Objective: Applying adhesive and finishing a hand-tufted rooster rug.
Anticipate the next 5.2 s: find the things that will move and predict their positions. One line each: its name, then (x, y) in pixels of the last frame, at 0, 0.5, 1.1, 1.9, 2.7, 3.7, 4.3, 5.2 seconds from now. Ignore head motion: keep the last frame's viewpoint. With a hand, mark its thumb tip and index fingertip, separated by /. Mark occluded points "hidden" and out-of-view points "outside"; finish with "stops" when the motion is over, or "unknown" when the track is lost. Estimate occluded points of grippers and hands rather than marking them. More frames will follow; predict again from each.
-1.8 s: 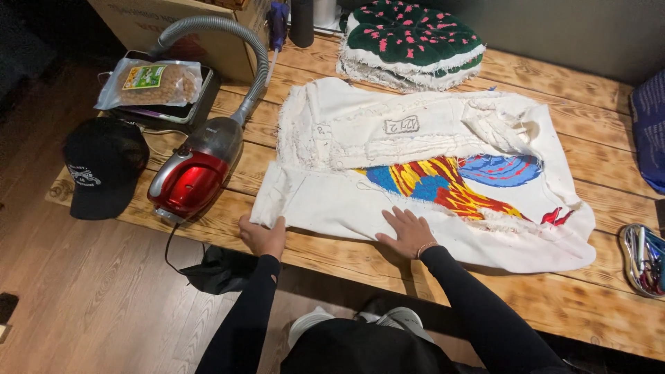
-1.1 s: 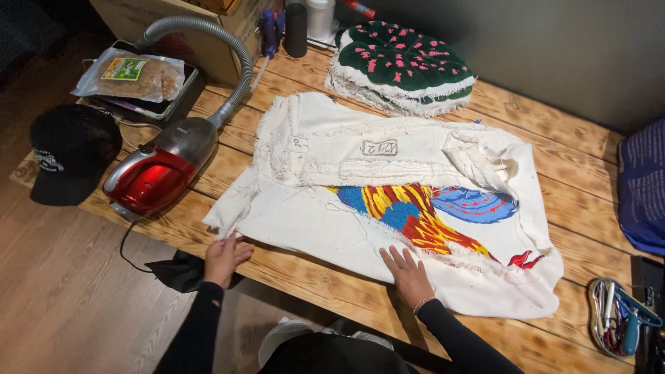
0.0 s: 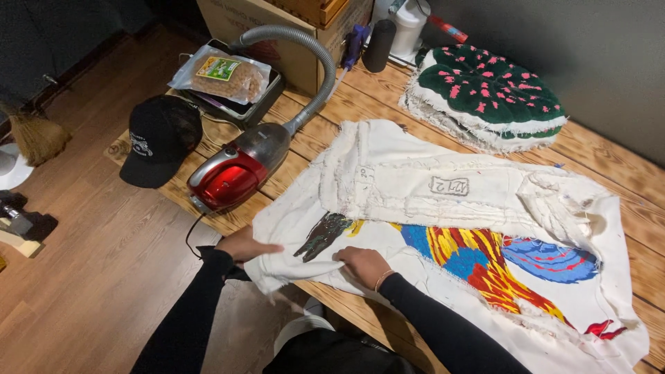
tufted rooster rug on white backing: (457, 237) (449, 235) (453, 242) (466, 244) (469, 238) (483, 245) (542, 283) (650, 340)
left hand: (280, 250)/(264, 232) (319, 224)/(331, 211) (296, 188)/(298, 192) (332, 195)/(328, 187) (350, 185)/(336, 177) (361, 189)/(372, 194) (412, 220)/(415, 226) (579, 279)/(568, 267)
right hand: (342, 268)/(336, 258) (357, 233)/(362, 234) (359, 221)/(357, 212) (349, 217)/(359, 208) (371, 202)/(369, 209) (380, 193)/(389, 186) (611, 278)/(644, 267) outside

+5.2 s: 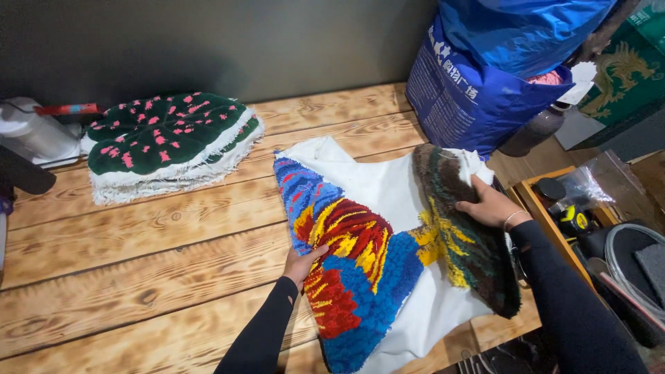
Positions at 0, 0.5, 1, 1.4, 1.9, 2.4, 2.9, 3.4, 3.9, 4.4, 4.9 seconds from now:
tufted rooster rug on white backing: (390, 249) (351, 254) (239, 309) (284, 287) (308, 267) (299, 273) (279, 278) (278, 273) (265, 237) (213, 283) (222, 280)
left hand: (326, 246)/(321, 237) (278, 249)/(274, 239) (131, 295)/(119, 296) (238, 249)/(208, 248) (155, 294)/(149, 297) (191, 290)/(195, 287) (154, 318)/(158, 315) (136, 337)/(156, 332) (117, 357)/(124, 344) (66, 363)/outside outside
right hand: (458, 205)/(468, 178) (415, 203)/(420, 178) (323, 236)/(327, 210) (369, 227)/(376, 202) (403, 212)/(416, 191) (248, 271)/(256, 231) (197, 314)/(208, 275) (106, 313)/(110, 299) (156, 211)/(144, 215) (68, 247)/(67, 242) (84, 365)/(88, 334)

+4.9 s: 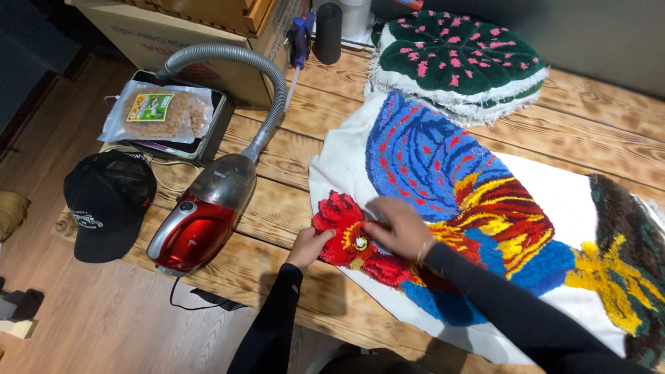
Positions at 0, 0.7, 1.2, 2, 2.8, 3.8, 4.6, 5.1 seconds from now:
tufted rooster rug on white backing: (483, 229) (488, 235) (488, 235) (490, 228) (475, 215) (463, 223) stops
left hand: (334, 232)/(332, 239) (331, 235)/(320, 246) (339, 250)/(334, 244) (329, 251)/(325, 250) (311, 244)/(308, 246) (297, 248)/(296, 252) (296, 229)/(307, 228) (292, 231)/(305, 230)
right hand: (367, 226)/(370, 204) (366, 310)/(371, 287) (370, 307)/(374, 302) (351, 188)/(344, 177) (329, 136)/(330, 133) (323, 258)/(315, 227) (325, 259)/(320, 226) (323, 265)/(319, 226)

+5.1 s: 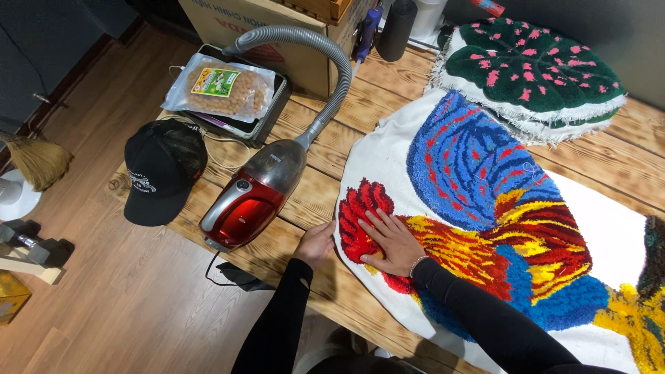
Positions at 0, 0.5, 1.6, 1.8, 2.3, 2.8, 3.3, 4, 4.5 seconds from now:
tufted rooster rug on white backing: (509, 237) (507, 237) (511, 225) (519, 219) (534, 215) (539, 208) (546, 191) stops
stack of green and pink leaf rugs: (530, 75) (530, 75) (530, 75) (530, 75) (530, 75) (530, 75) (541, 79) (558, 81) outside
left hand: (332, 220)/(344, 221) (329, 216)/(329, 222) (438, 169)/(426, 136) (438, 170)/(427, 140) (450, 165)/(433, 132) (482, 92)/(449, 76) (482, 58)/(453, 76) (506, 58)/(491, 70) (606, 53)/(603, 51)
right hand: (361, 258)/(361, 219) (360, 266)/(360, 223) (488, 169)/(514, 145) (504, 162)/(521, 143) (507, 147)/(507, 141) (517, 145)/(523, 136) (640, 94)/(604, 111) (625, 90)/(603, 95) outside

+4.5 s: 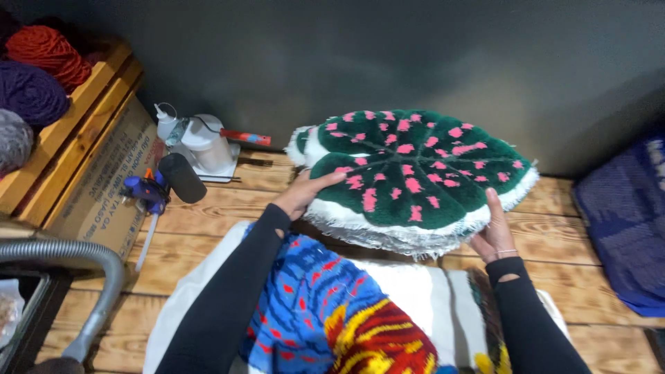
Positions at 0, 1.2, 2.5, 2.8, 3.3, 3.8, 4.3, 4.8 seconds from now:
stack of green and pink leaf rugs: (416, 177) outside hidden hidden hidden hidden hidden hidden
left hand: (340, 176)/(345, 169) outside unknown
right hand: (489, 189)/(469, 183) outside unknown

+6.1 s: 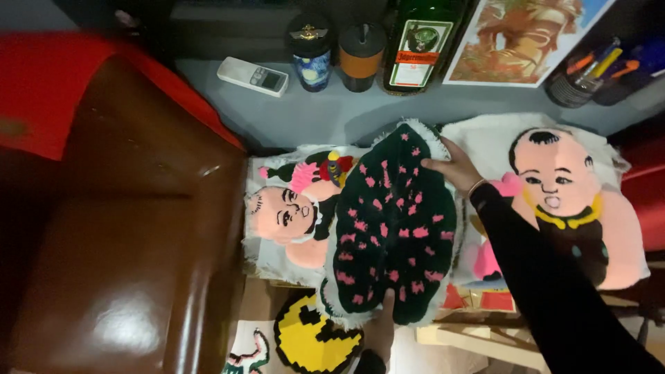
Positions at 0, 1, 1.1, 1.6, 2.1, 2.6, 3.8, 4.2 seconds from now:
stack of green and pink leaf rugs: (393, 229) (32, 298) (32, 298) hidden hidden hidden hidden hidden
left hand: (389, 291)/(382, 294) outside outside outside outside outside unknown
right hand: (423, 163)/(429, 138) (30, 331)/(47, 349) outside outside outside outside unknown

